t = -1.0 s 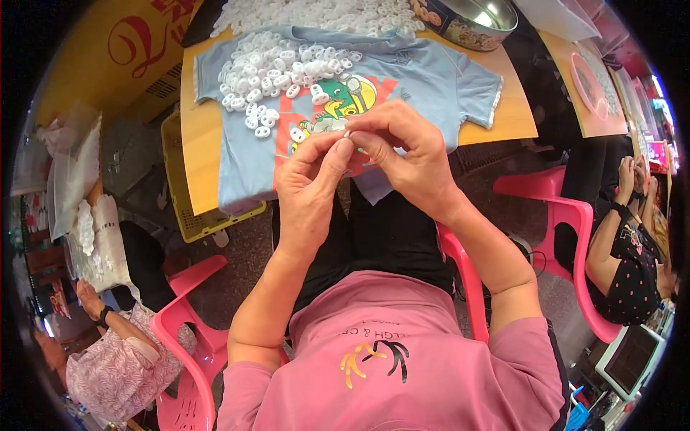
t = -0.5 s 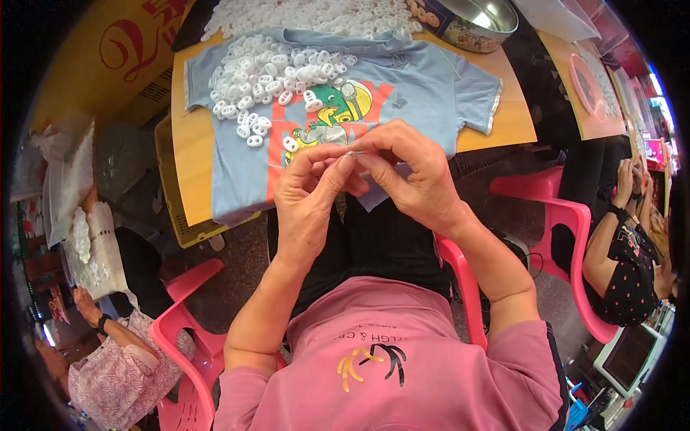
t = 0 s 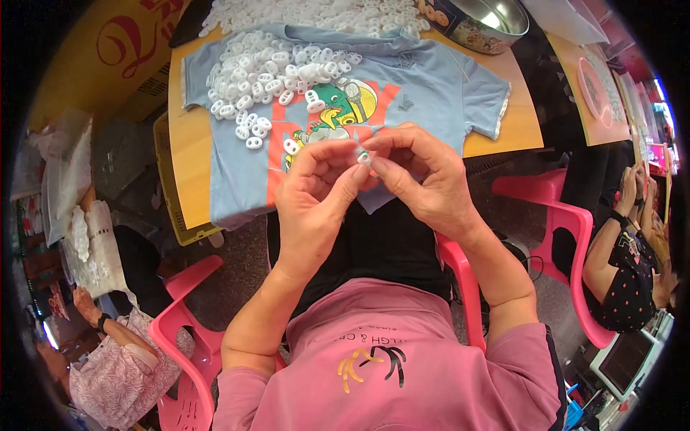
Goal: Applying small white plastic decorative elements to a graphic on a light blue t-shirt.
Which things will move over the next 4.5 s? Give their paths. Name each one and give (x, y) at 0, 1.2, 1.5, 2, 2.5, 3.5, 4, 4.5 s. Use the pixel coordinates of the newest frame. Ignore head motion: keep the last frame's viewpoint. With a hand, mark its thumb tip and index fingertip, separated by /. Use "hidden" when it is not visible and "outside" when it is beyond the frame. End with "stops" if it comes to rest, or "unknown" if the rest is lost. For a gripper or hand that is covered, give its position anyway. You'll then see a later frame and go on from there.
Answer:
right hand: (379, 164)/(371, 146) (426, 91)/(426, 80) (408, 121)/(397, 107) (380, 143)/(366, 138) (380, 149)/(371, 145) (384, 147)/(374, 144) (401, 137)/(386, 136) (388, 145)/(371, 145)

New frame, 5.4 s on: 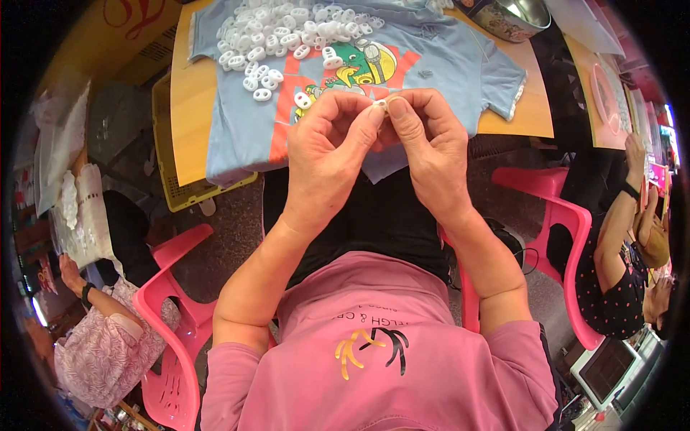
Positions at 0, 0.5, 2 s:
small white oval plastic piece: (381, 105) (381, 117) (312, 108)
left hand: (376, 112)/(375, 110) (377, 121)/(376, 122) (308, 114)/(311, 113)
right hand: (397, 107)/(388, 104) (405, 119)/(413, 106) (354, 60)/(354, 50)

